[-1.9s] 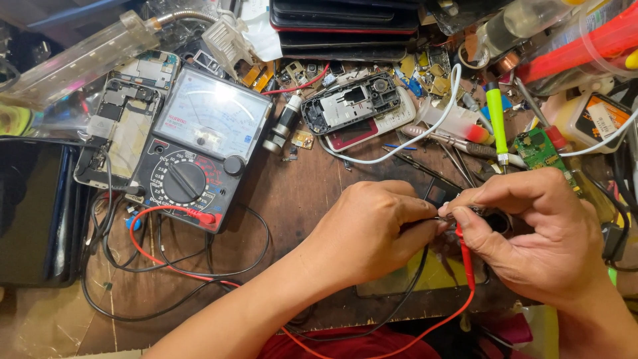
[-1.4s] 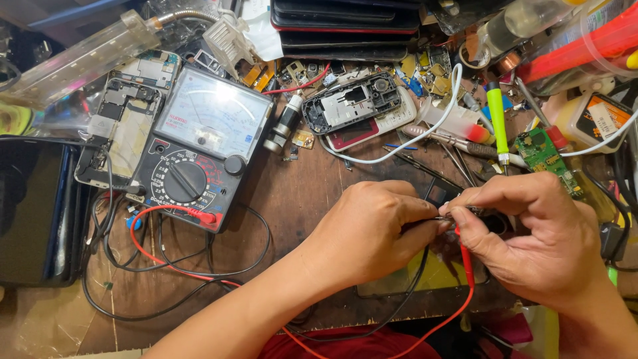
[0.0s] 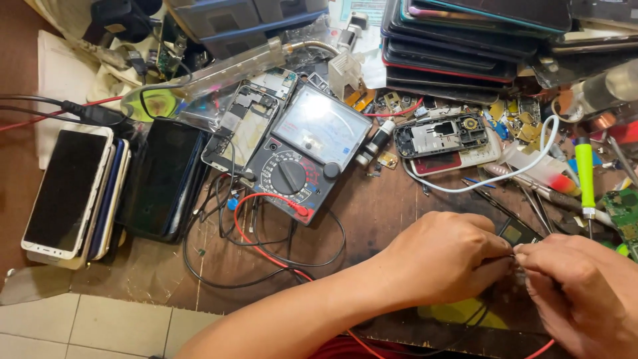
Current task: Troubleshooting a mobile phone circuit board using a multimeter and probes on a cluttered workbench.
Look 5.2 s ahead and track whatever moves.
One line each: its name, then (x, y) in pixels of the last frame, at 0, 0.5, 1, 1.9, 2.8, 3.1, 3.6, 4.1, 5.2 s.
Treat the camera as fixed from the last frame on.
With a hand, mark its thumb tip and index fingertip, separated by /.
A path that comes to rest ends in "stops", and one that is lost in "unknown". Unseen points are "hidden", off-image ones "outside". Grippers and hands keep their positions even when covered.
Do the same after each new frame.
red multimeter probe: hidden hidden hidden hidden (570, 236) (568, 237) (592, 233) stops
black multimeter probe: hidden hidden (496, 251) hidden (460, 218) (457, 218) hidden hidden hidden
left hand: (505, 261)/(489, 269) (506, 263)/(492, 269) (520, 257)/(501, 260) (476, 204)/(461, 220) (489, 221)/(471, 233) (490, 219)/(470, 233) (448, 188)/(446, 191) (455, 195)/(450, 204) unknown

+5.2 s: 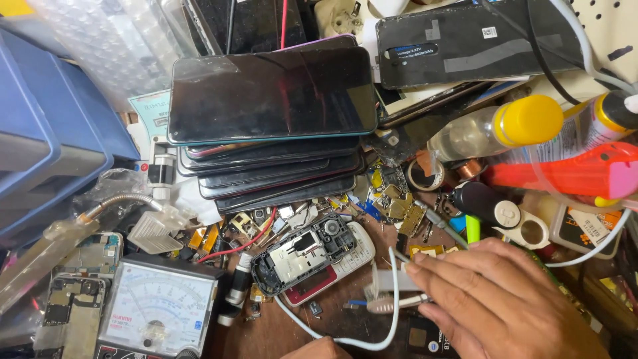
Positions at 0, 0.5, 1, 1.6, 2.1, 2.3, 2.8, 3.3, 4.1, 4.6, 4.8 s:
right hand: (422, 306)/(409, 267) (429, 312)/(426, 282) (438, 296)/(419, 256) (414, 264)/(395, 233) (420, 262)/(410, 238) (422, 262)/(406, 234) (419, 265)/(401, 234) (434, 232)/(422, 209) (416, 187)/(384, 201) (391, 191)/(374, 200) (399, 190)/(376, 197)

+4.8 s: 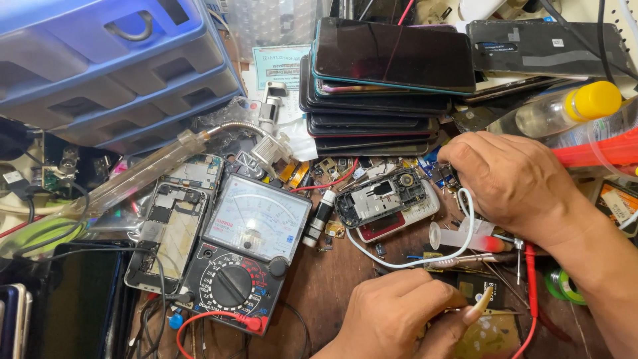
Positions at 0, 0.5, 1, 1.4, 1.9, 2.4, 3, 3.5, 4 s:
left hand: (473, 307)/(453, 309) (473, 306)/(456, 309) (471, 305)/(454, 308) (473, 301)/(456, 306) (477, 296)/(456, 302) stops
right hand: (468, 153)/(447, 157) (466, 151)/(447, 160) (457, 156)/(444, 152) (468, 167)/(443, 167) (466, 176)/(432, 163) (469, 173)/(420, 157) (466, 174)/(428, 157) (462, 171)/(456, 150) (480, 158)/(469, 144)

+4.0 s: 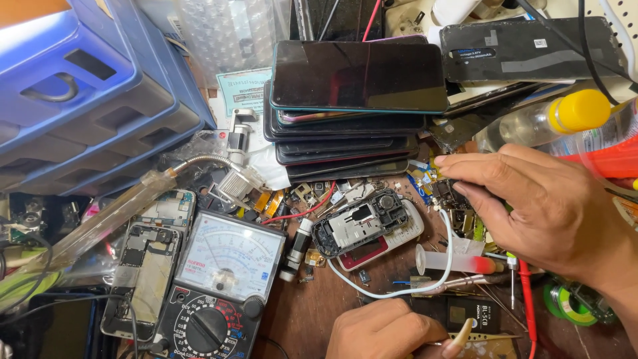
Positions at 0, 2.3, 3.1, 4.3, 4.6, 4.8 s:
black multimeter probe: hidden (375, 323) (342, 291) (385, 314) stops
thin red wire with white connector: hidden hidden (435, 210) (460, 295) (462, 292) (460, 299)
left hand: (463, 331)/(439, 341) (479, 313)/(581, 321) (379, 279)/(389, 275) (425, 314)/(416, 336) (419, 306)/(411, 335) (423, 311)/(412, 343)
right hand: (462, 178)/(447, 166) (439, 162)/(424, 162) (468, 207)/(500, 194) (475, 316)/(530, 294) (507, 306)/(553, 287) (483, 320)/(492, 275)

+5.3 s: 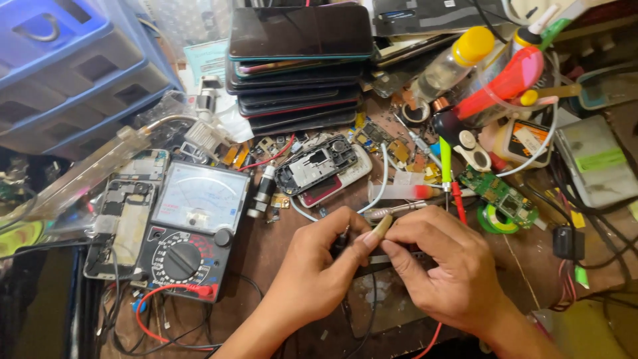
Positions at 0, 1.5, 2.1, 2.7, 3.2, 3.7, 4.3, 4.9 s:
black multimeter probe: (340, 242) (330, 229) (336, 232) (332, 239) (345, 246) (336, 233) (343, 240) (344, 238)
cutting pliers with dark red handles: hidden hidden (507, 198) (437, 258) (377, 268) (428, 250) (409, 252) (410, 248)
left hand: (374, 235)/(365, 250) (361, 221)/(354, 240) (367, 222)/(360, 242) (355, 226)/(361, 239) (367, 236)/(379, 234) (359, 224)/(371, 233) (367, 234)/(367, 247) (369, 233)/(369, 245)
right hand: (388, 242)/(387, 239) (479, 262)/(491, 249) (562, 204)/(560, 200) (458, 284)/(454, 260) (384, 294)/(380, 269) (458, 264)/(437, 276) (433, 269)/(421, 281) (433, 264)/(428, 275)

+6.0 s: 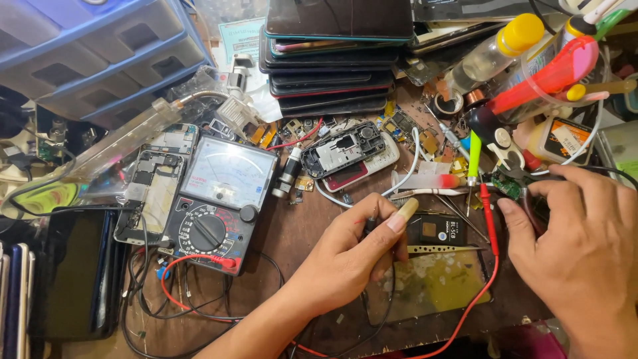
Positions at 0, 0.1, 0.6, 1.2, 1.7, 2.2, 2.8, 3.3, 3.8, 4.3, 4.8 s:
black multimeter probe: (370, 226) (367, 226) (368, 232) (374, 234) (388, 239) (336, 207) hidden hidden hidden hidden hidden
cutting pliers with dark red handles: (524, 182) (524, 184) (565, 180) stops
thin red wire with white connector: hidden hidden hidden hidden (503, 218) (482, 205) (450, 211) (498, 195) (466, 176) (458, 194) (453, 199)
left hand: (402, 218)/(397, 236) (402, 214)/(397, 235) (409, 222)/(400, 238) (413, 228)/(401, 244) (415, 243)/(414, 231) (374, 193)/(371, 197) (393, 248)/(363, 231) (373, 243)/(368, 255) (402, 234)/(408, 219) (402, 233)/(405, 216) (406, 230)/(403, 218)
right hand: (506, 200)/(541, 191) (500, 202)/(540, 191) (464, 230)/(492, 217) (428, 262)/(412, 246) (462, 220)/(477, 202) (461, 220)/(474, 206) (444, 220)/(452, 212) (480, 221)/(491, 208) (441, 198)/(462, 185) (425, 206)/(456, 182) (424, 212)/(454, 184)

